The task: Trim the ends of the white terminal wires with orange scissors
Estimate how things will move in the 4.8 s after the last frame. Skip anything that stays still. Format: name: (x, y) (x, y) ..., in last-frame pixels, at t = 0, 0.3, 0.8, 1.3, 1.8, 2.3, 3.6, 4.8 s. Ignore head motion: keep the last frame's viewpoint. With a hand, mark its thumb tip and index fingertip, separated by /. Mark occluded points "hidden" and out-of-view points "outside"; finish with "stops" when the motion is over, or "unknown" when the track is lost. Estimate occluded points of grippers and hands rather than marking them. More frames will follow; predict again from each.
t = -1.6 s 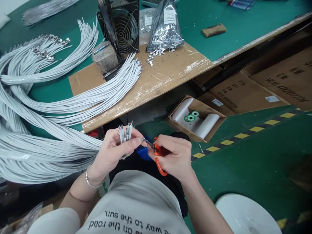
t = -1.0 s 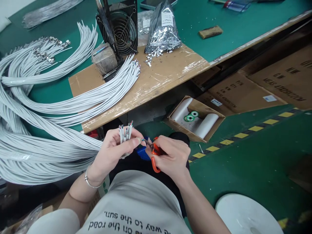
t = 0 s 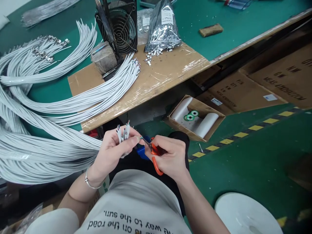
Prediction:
orange-handled scissors: (154, 152) (154, 152) (152, 152) (169, 149) (156, 152) (217, 138) (161, 153) (156, 153)
bunch of white terminal wires: (123, 135) (123, 135) (124, 136) (123, 135) (126, 137) (110, 152) (128, 132) (126, 134)
left hand: (141, 137)/(140, 142) (142, 137)/(141, 143) (143, 136)/(142, 141) (140, 133)/(141, 140) (140, 135)/(140, 142) (133, 137)/(135, 142) (143, 133)/(143, 141) (141, 140)/(141, 146)
right hand: (149, 145)/(163, 158) (150, 145)/(162, 158) (145, 146)/(154, 160) (153, 136)/(170, 151) (148, 146)/(165, 159) (201, 117)/(204, 142) (154, 145)/(167, 159) (152, 144)/(160, 159)

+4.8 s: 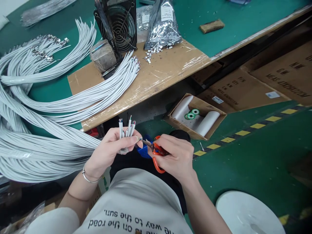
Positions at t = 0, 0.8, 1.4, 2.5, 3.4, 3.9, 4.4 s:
orange-handled scissors: (156, 150) (212, 139) (204, 138) (167, 145) (169, 145) (169, 155) (166, 156)
bunch of white terminal wires: (126, 131) (125, 131) (129, 131) (131, 140) stops
left hand: (141, 138)/(141, 143) (142, 136)/(141, 144) (141, 133)/(145, 134) (148, 141)/(144, 147) (150, 144)/(145, 153) (150, 140)/(150, 146) (150, 142)/(148, 146)
right hand: (152, 142)/(160, 157) (205, 123)/(202, 146) (186, 125)/(187, 141) (151, 138)/(149, 141) (146, 138)/(157, 150) (150, 150)/(173, 161) (155, 150)/(176, 163)

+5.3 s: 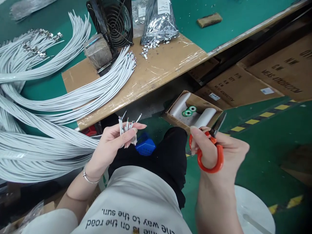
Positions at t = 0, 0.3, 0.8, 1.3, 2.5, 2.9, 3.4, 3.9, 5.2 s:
orange-handled scissors: (210, 141) (201, 140) (188, 139) (163, 135) (166, 133) (169, 129) (167, 146) (156, 148) hidden
bunch of white terminal wires: (126, 129) (127, 128) (127, 129) (128, 129) (126, 137) (126, 139) (121, 135) (119, 135) (113, 135)
left hand: (137, 128)/(143, 126) (139, 130)/(132, 133) (139, 131)/(134, 134) (139, 132)/(135, 129) (144, 140)/(139, 147) (147, 143)/(140, 149) (139, 135)/(141, 137) (140, 136)/(139, 137) (133, 133)/(136, 137)
right hand: (189, 127)/(192, 149) (178, 128)/(183, 146) (165, 130)/(168, 138) (142, 132)/(144, 132) (152, 126)/(153, 146) (151, 121)/(161, 140) (144, 137)/(159, 149) (149, 142)/(166, 155) unknown

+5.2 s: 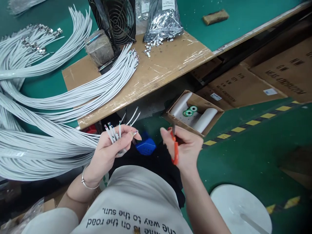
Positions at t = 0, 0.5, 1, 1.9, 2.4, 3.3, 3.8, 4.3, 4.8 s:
orange-handled scissors: hidden (152, 146) (152, 146) (152, 146) (153, 147) (149, 146) (167, 145) (157, 150) (158, 149)
bunch of white terminal wires: (115, 135) (113, 133) (113, 131) (113, 131) (114, 131) (116, 130) (117, 133) (121, 138) (121, 138)
left hand: (135, 133)/(138, 137) (133, 131)/(137, 141) (134, 131)/(137, 141) (134, 132)/(134, 141) (133, 132)/(135, 139) (136, 132)/(139, 137) (137, 130)/(139, 136) (141, 135)/(141, 140) (142, 136)/(141, 140)

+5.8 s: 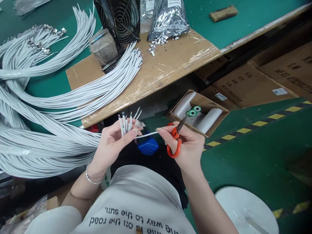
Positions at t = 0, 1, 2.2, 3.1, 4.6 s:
orange-handled scissors: (175, 135) (166, 135) (164, 151) (176, 145) (175, 134)
bunch of white terminal wires: (127, 126) (133, 133) (126, 136) (127, 135) (128, 130)
left hand: (140, 131)/(141, 133) (148, 136)/(140, 142) (147, 137)/(148, 140) (146, 135)/(149, 141) (141, 135)/(137, 133)
right hand: (153, 130)/(157, 134) (140, 137)/(147, 138) (152, 145)/(172, 155) (156, 134)/(178, 153) (153, 128)/(155, 131)

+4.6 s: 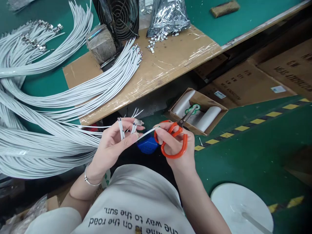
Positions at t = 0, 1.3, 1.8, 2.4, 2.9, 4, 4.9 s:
orange-handled scissors: (175, 133) (185, 130) (169, 144) (170, 144) (157, 148) (157, 148) (157, 145)
left hand: (140, 134)/(136, 132) (150, 140)/(145, 145) (151, 141)/(143, 146) (141, 128)/(143, 139) (139, 129)/(142, 136) (139, 130)/(141, 136) (140, 131)/(142, 136)
right hand: (152, 128)/(154, 130) (157, 126)/(165, 138) (151, 133)/(154, 146) (151, 132)/(158, 144) (150, 140)/(167, 156) (152, 140)/(166, 156) (152, 136)/(165, 153)

